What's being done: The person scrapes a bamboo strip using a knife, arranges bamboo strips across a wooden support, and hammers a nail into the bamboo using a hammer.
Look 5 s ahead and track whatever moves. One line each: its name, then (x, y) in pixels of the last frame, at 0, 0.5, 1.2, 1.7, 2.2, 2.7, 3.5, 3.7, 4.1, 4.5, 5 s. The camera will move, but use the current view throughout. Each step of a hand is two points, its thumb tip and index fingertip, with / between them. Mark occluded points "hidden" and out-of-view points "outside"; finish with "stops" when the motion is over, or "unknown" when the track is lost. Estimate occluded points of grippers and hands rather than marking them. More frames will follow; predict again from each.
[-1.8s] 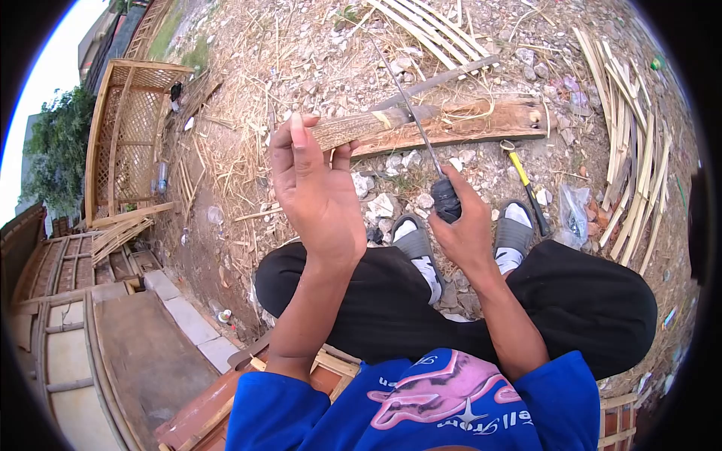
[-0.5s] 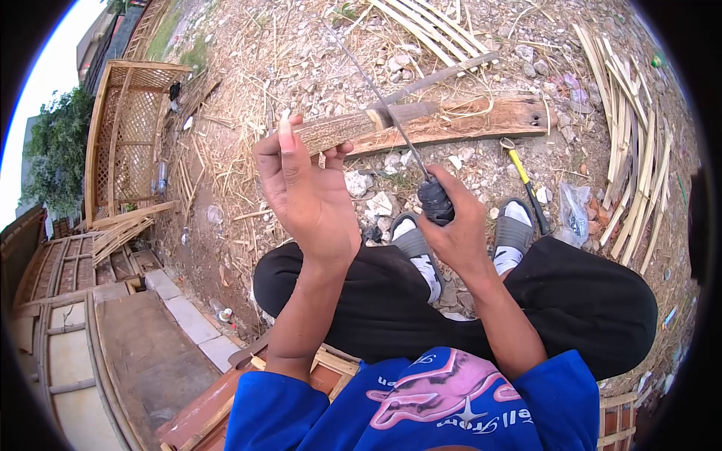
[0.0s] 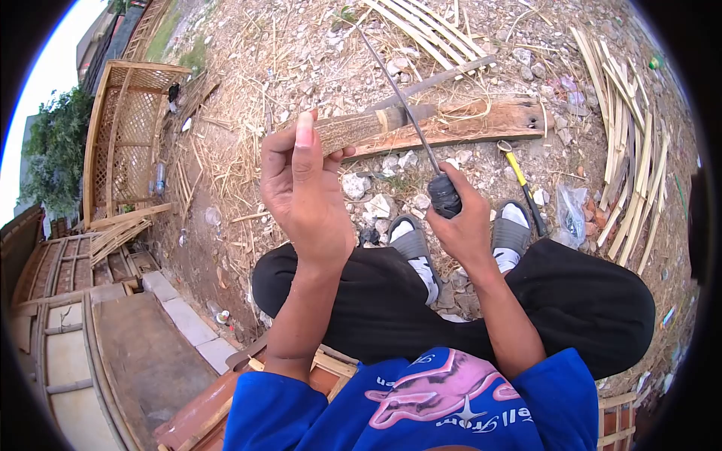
long knife with black handle: (415, 124) (390, 113) (386, 128) (388, 126) (423, 141) (416, 133) (428, 133) (402, 127) (435, 143) (433, 143) (443, 144)
flat bamboo strip: (361, 125) (385, 127) (395, 131) (383, 132) (373, 129) (381, 123) (370, 114) (363, 115) (374, 126) (382, 120) (402, 121)
left hand: (298, 141)/(309, 123) (335, 145)/(346, 125) (356, 156)/(358, 139) (341, 147)/(341, 129) (323, 132)/(325, 118) (330, 131)/(326, 119) (323, 119)/(322, 116) (305, 119)/(305, 115) (324, 134)/(321, 129) (335, 117)/(331, 120) (339, 119)/(336, 118)
right hand: (433, 205)/(440, 166) (428, 213)/(433, 165) (435, 215)/(439, 172) (429, 212)/(435, 176) (437, 200)/(445, 168) (437, 200)/(445, 172) (434, 202)/(444, 174) (424, 204)/(433, 171) (442, 199)/(452, 175) (439, 204)/(448, 179) (452, 201)/(462, 184)

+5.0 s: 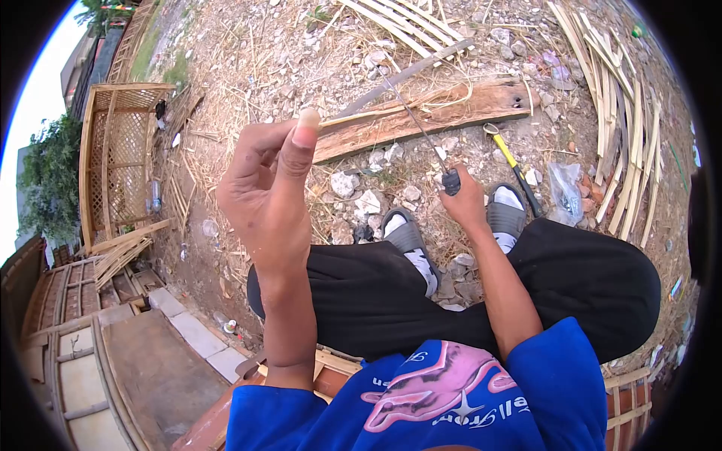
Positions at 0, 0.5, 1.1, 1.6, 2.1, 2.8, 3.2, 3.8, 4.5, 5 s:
long knife with black handle: (424, 133) (394, 120) (428, 140) (397, 132) (427, 139) (434, 147) (404, 130) (433, 148) stops
flat bamboo strip: (355, 117) (338, 108) (348, 111) (340, 105) (348, 104) (348, 105) (339, 103) (341, 104) (339, 104) (321, 102)
left hand: (290, 125)/(289, 124) (285, 105)/(284, 105) (300, 106)/(296, 110) (297, 96)/(291, 102) (303, 99)/(298, 101) (299, 101)/(297, 106) (292, 93)/(291, 101) (293, 96)/(291, 101) (286, 97)/(284, 102) (246, 99)/(261, 90)
right hand: (440, 190)/(448, 172) (418, 196)/(426, 169) (439, 197)/(448, 186) (424, 192)/(432, 170) (436, 204)/(445, 191) (442, 202)/(451, 192) (422, 195)/(431, 176) (437, 202)/(446, 192) (440, 203)/(452, 193) (442, 203)/(453, 191)

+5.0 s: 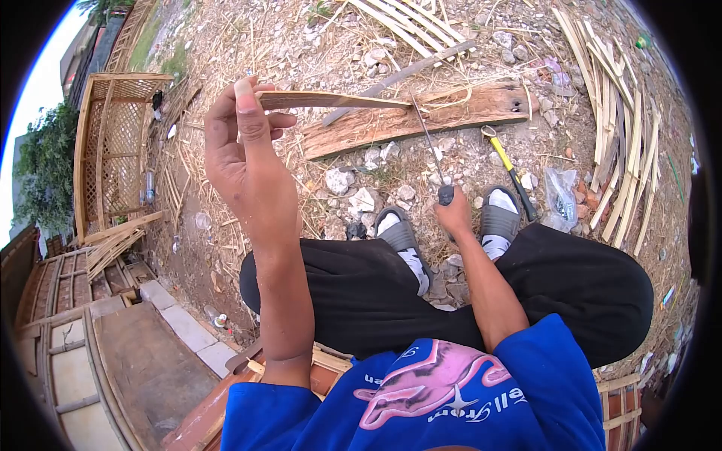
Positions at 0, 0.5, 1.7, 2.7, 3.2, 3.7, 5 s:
long knife with black handle: (433, 150) (434, 149) (304, 139) (347, 134) (360, 134) (364, 135) (337, 139)
flat bamboo strip: (320, 99) (283, 128) (272, 143) (279, 138) (271, 140) (277, 141) (282, 136)
left hand: (243, 93)/(259, 84) (171, 133)/(205, 125) (193, 166)/(212, 157) (185, 160)/(205, 158) (177, 158)/(203, 161) (186, 161)/(206, 164) (193, 151)/(208, 150)
right hand: (437, 204)/(448, 192) (438, 204)/(448, 194) (345, 207)/(353, 170) (377, 194)/(385, 167) (387, 193)/(394, 172) (388, 191)/(396, 171) (385, 189)/(392, 167)

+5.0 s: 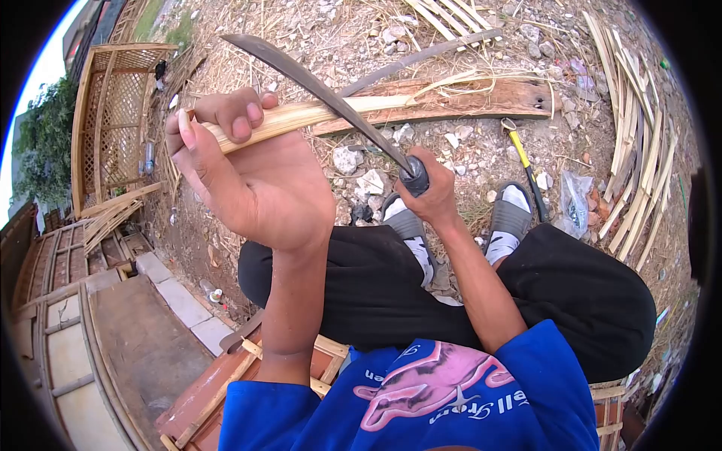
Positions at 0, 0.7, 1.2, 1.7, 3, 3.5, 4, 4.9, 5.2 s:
long knife with black handle: (354, 118) (368, 110) (429, 139) (420, 142) (347, 108) (408, 117) (434, 130) (433, 130) (433, 139)
flat bamboo strip: (302, 115) (298, 113) (301, 114) (297, 112) (325, 129) (329, 125) (339, 131) (362, 139) (334, 133)
left hand: (185, 131)/(205, 130) (182, 130)/(199, 122) (182, 135)/(198, 124) (171, 135)/(192, 124) (205, 151)/(206, 113) (206, 151)/(207, 105) (222, 135)/(216, 93) (243, 160)/(236, 110) (216, 154)/(212, 113)
right hand: (402, 176)/(412, 154) (401, 180)/(413, 154) (435, 200)/(444, 188) (427, 194)/(436, 182) (387, 175)/(400, 149) (424, 175)/(436, 156) (444, 181)/(455, 170) (436, 184)/(445, 175) (437, 186)/(448, 172)

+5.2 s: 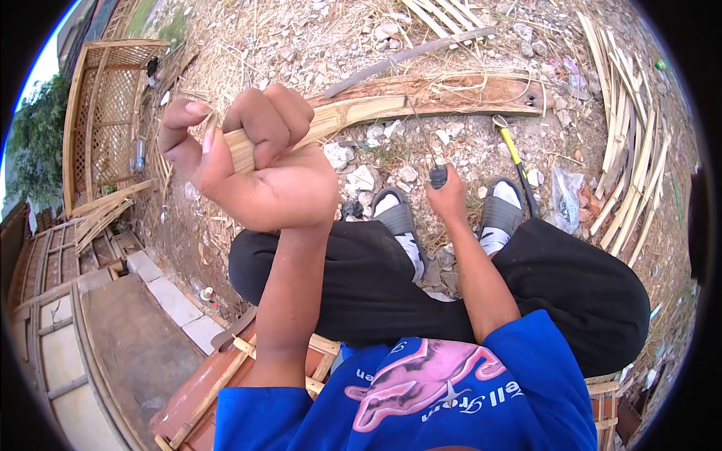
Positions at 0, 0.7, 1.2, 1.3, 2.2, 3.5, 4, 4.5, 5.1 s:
long knife with black handle: (424, 135) (433, 137) (393, 102) (357, 90) (413, 113) (413, 113) (426, 124) (372, 93) (318, 107)
flat bamboo strip: (325, 121) (313, 119) (297, 118) (289, 113) (272, 120) (282, 122) (276, 122) (256, 120) (250, 143)
left hand: (207, 141)/(205, 99) (198, 141)/(196, 104) (185, 139)/(183, 99) (183, 124)/(181, 87) (193, 116)/(180, 88) (205, 92)/(210, 56) (197, 94)/(196, 64) (177, 114)/(167, 94) (170, 144)/(166, 122)
right hand: (428, 182)/(438, 168) (438, 191)/(448, 185) (401, 174)/(413, 155) (381, 168)/(391, 143) (424, 176)/(434, 167) (419, 181)/(430, 169) (435, 191)/(444, 183) (380, 176)/(393, 159) (362, 177)/(372, 157)

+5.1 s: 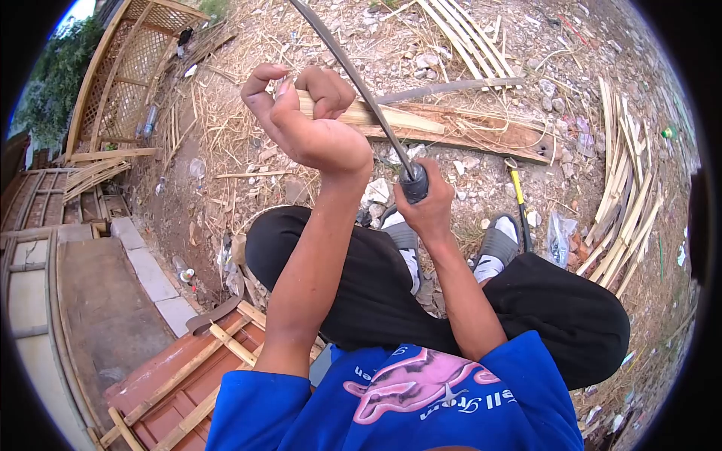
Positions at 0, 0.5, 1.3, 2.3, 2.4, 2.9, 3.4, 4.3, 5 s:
long knife with black handle: (377, 110) (390, 107) (403, 108) (391, 106) (390, 105) (400, 111) (403, 109) (414, 105) (419, 103)
flat bamboo strip: (361, 113) (375, 108) (374, 103) (369, 100) (379, 103) (372, 109) (377, 109) (386, 104) (394, 111)
left hand: (279, 85)/(285, 64) (308, 77)/(296, 54) (304, 76)/(302, 58) (298, 72)/(298, 55) (314, 74)/(312, 54) (307, 77)/(297, 55) (313, 82)/(308, 54) (337, 71)/(330, 39) (348, 74)/(341, 44)
right hand: (400, 183)/(414, 166) (404, 175)/(421, 154) (411, 177)/(426, 161) (403, 177)/(421, 157) (402, 175)/(422, 154) (408, 177)/(424, 160) (413, 176)/(427, 162) (413, 173)/(428, 151) (407, 179)/(424, 157)

